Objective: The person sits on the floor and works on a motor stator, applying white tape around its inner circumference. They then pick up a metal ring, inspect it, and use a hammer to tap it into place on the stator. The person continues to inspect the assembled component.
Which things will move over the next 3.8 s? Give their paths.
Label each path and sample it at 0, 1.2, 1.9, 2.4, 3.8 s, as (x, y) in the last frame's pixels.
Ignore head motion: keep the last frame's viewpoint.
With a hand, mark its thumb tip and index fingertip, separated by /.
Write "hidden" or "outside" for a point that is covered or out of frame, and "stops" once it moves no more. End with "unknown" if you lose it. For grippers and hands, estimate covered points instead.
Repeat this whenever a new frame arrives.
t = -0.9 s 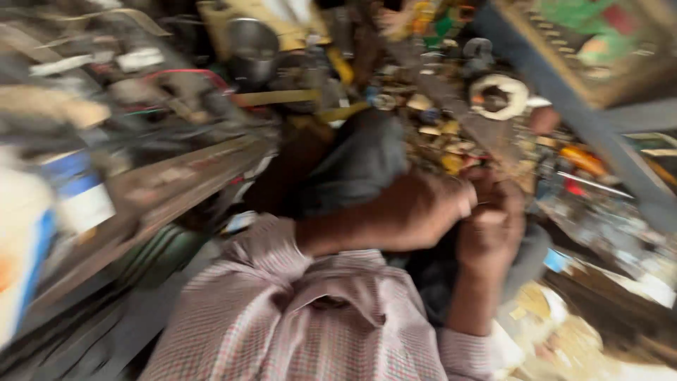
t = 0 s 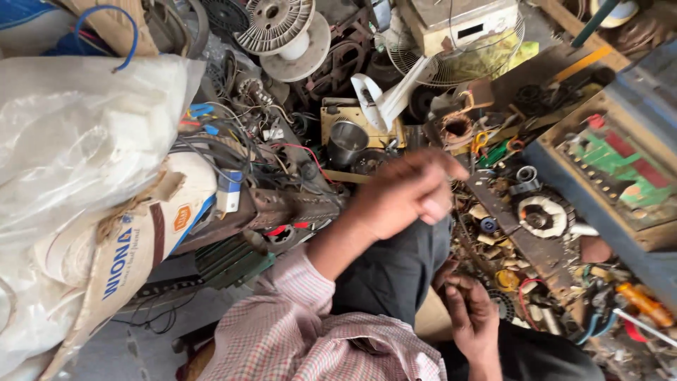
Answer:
left hand: (423, 172)/(448, 185) (446, 237)/(435, 194) (455, 240)/(450, 201) (482, 177)/(486, 176) (522, 200)/(546, 220)
right hand: (452, 289)/(449, 281) (459, 274)/(452, 271) (497, 255)/(489, 255) outside (649, 330)/(540, 254)

